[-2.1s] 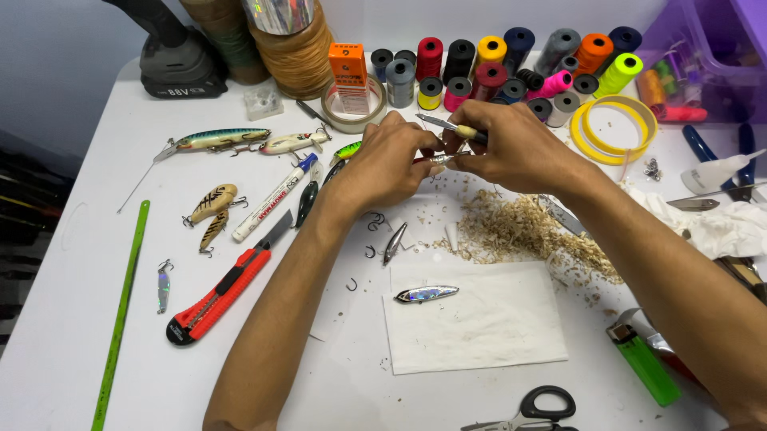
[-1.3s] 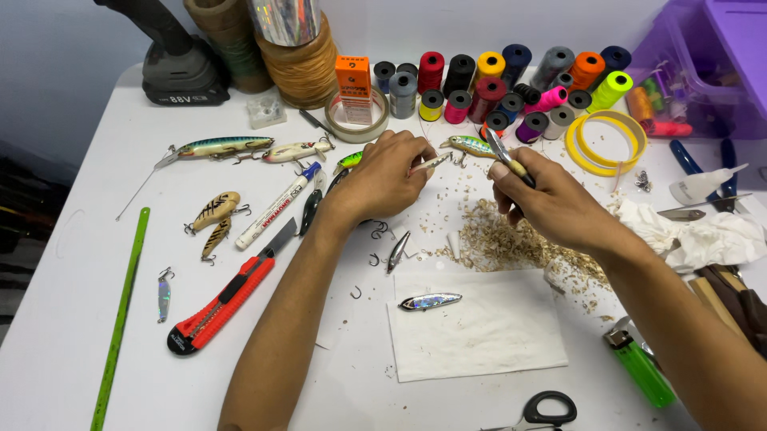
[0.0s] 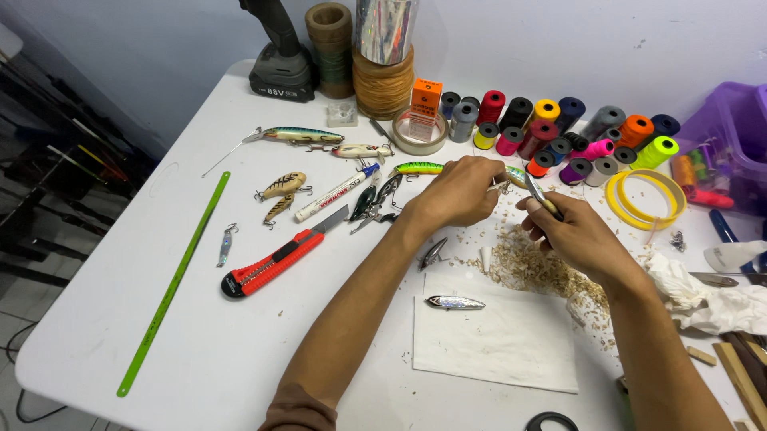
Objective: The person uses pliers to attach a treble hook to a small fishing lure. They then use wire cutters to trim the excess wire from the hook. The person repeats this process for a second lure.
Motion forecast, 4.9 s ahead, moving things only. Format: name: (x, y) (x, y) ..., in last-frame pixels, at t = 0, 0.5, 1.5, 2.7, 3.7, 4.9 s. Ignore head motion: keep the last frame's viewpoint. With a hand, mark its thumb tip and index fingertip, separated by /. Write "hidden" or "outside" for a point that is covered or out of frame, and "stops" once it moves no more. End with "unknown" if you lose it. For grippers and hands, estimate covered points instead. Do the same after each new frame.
small cutting pliers with black and tan handles: (545, 202) (538, 213) (532, 220) (521, 226) stops
small silver lure with a red head: (495, 186) (490, 188) (485, 189) (481, 187) (485, 189) (476, 159)
left hand: (493, 190)/(502, 186) (487, 192)/(499, 187) (481, 194)/(495, 184) (481, 192)/(491, 196) stops
right hand: (526, 205)/(522, 221) (520, 213)/(517, 236) (513, 218)/(506, 242) (505, 229)/(497, 249) stops

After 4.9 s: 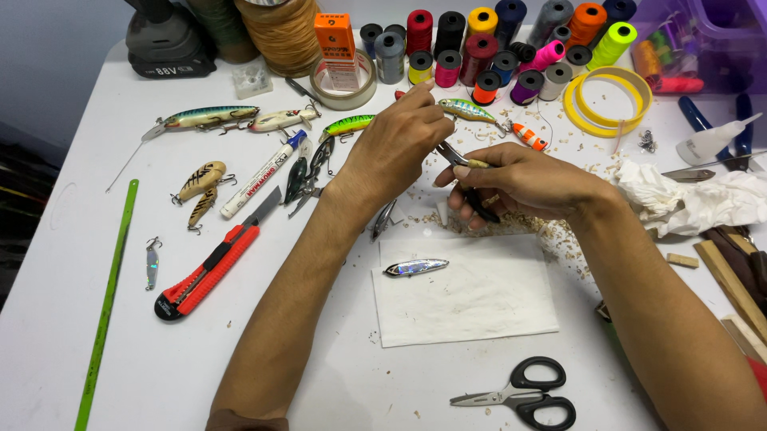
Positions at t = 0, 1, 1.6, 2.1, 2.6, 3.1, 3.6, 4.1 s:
small cutting pliers with black and tan handles: (470, 169) (475, 168) (481, 157) (482, 156) (485, 158) (490, 161) stops
small treble hook: hidden hidden (437, 144) (438, 144) (438, 154) (441, 160) stops
left hand: (422, 132)/(436, 139) (427, 144)/(440, 142) (408, 127)/(425, 142) (397, 134)/(418, 146) (397, 140)/(432, 149) (423, 145)/(446, 154) stops
right hand: (451, 174)/(447, 198) (457, 174)/(465, 198) (456, 165)/(455, 189) (454, 160)/(471, 191) (456, 167)/(493, 192) (469, 173)/(490, 199) stops

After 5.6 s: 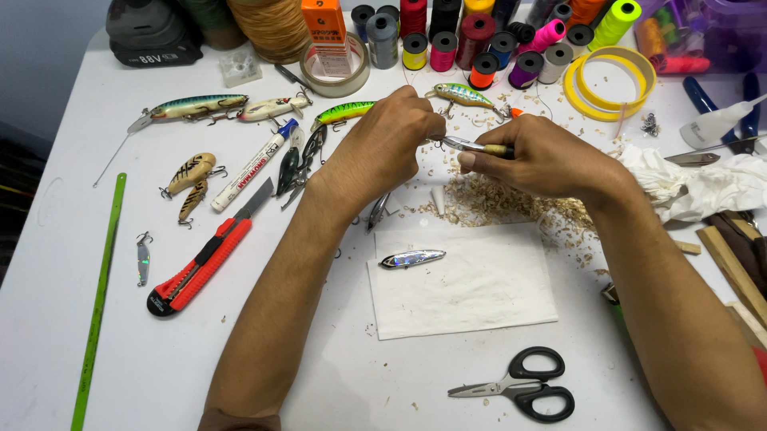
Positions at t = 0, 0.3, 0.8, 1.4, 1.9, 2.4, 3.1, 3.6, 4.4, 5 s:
small treble hook: (440, 145) (439, 150) (443, 161) (446, 150) (445, 156) (445, 161) (447, 159) (443, 158) (440, 142) (437, 138)
left hand: (417, 141)/(438, 142) (421, 143)/(439, 146) (426, 149)/(442, 156) (412, 139)/(447, 149) (401, 144)/(431, 157) (399, 148)/(426, 162) (410, 141)/(433, 156) (401, 143)/(425, 155) (398, 137)/(423, 147) (394, 138)/(422, 142)
right hand: (471, 159)/(487, 184) (474, 161)/(480, 180) (481, 170)/(477, 179) (471, 169)/(522, 176) (473, 171)/(527, 168) (479, 172)/(515, 173) (482, 168)/(520, 173) (484, 161)/(506, 168) (468, 166)/(488, 200) (463, 161)/(501, 193)

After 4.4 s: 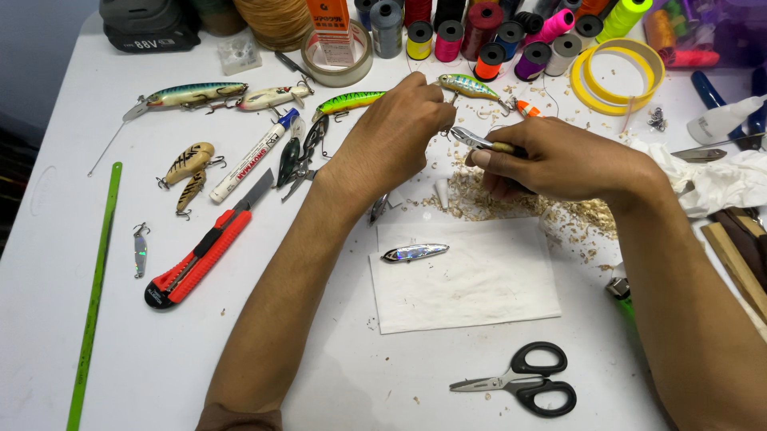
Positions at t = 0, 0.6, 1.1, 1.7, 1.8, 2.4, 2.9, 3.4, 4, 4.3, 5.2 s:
small cutting pliers with black and tan handles: (493, 145) (490, 141) (482, 142) (478, 140) (479, 141) (467, 139) (475, 148) stops
small treble hook: (445, 133) (442, 129) hidden hidden hidden hidden hidden hidden (429, 121) stops
left hand: (402, 127)/(427, 138) (397, 129)/(425, 133) (393, 127)/(426, 128) (393, 122)/(423, 125) (394, 123)/(425, 123) (392, 124)/(420, 124) (396, 122)/(424, 126) (396, 124)/(424, 126) (397, 124)/(426, 119) (394, 126)/(429, 113) (397, 122)/(428, 109)
right hand: (473, 158)/(492, 192) (468, 153)/(506, 186) (461, 153)/(489, 188) (453, 149)/(480, 183) (452, 152)/(474, 183) (461, 148)/(487, 163) (455, 151)/(448, 182) (450, 153)/(475, 187) (454, 152)/(448, 180) stops

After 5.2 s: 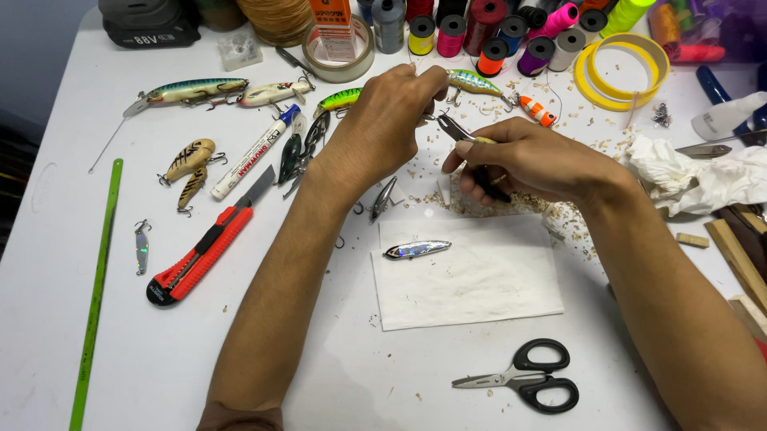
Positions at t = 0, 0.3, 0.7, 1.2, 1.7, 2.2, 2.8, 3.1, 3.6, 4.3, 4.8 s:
small treble hook: (430, 117) (439, 119) (442, 116) (440, 117) (438, 118) (436, 120) (437, 118) (432, 122) (440, 123) (439, 112) (456, 108)
left hand: (399, 116)/(431, 103) (387, 121)/(419, 126) (388, 118)/(435, 105) (395, 117)/(439, 109) (391, 123)/(434, 115) (390, 123)/(435, 116) (390, 121)/(440, 108) (389, 121)/(443, 107) (390, 123)/(441, 113) (382, 120)/(424, 97) (372, 120)/(403, 116)
right hand: (456, 149)/(452, 179) (459, 150)/(496, 171) (454, 152)/(485, 188) (454, 149)/(462, 181) (457, 154)/(489, 177) (453, 153)/(459, 183) (453, 153)/(485, 183) (452, 155)/(472, 186) (460, 154)/(489, 180) (455, 146)/(474, 177) (481, 143)/(498, 164)

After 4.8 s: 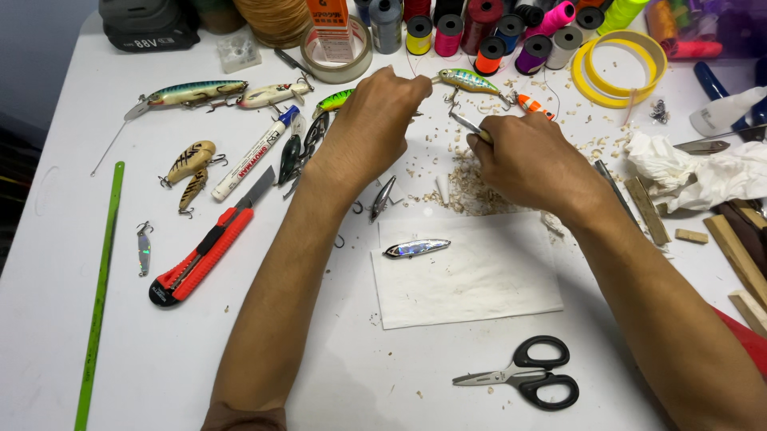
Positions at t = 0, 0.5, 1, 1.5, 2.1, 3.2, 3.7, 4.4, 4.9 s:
small cutting pliers with black and tan handles: (479, 133) (484, 138) (581, 222) (566, 284) (576, 305) (576, 305) (562, 283) (613, 315) (622, 317)
small treble hook: (453, 107) (458, 121) (538, 202) (528, 258) (521, 260) hidden (525, 253) (583, 271) (574, 279)
left hand: (369, 119)/(400, 115) (363, 121)/(384, 105) (370, 119)/(389, 95) (356, 125)/(379, 117) (491, 220)/(518, 233) (475, 291)/(517, 274) (384, 261)/(387, 241) (366, 257)/(365, 238) (364, 259)/(364, 242)
right hand: (479, 140)/(496, 161) (487, 147)/(508, 152) (573, 233)/(602, 221) (562, 299)/(591, 295) (632, 141)/(640, 86) (520, 232)/(536, 273) (550, 309)/(567, 263) (622, 329)/(606, 317) (606, 326)/(642, 344)

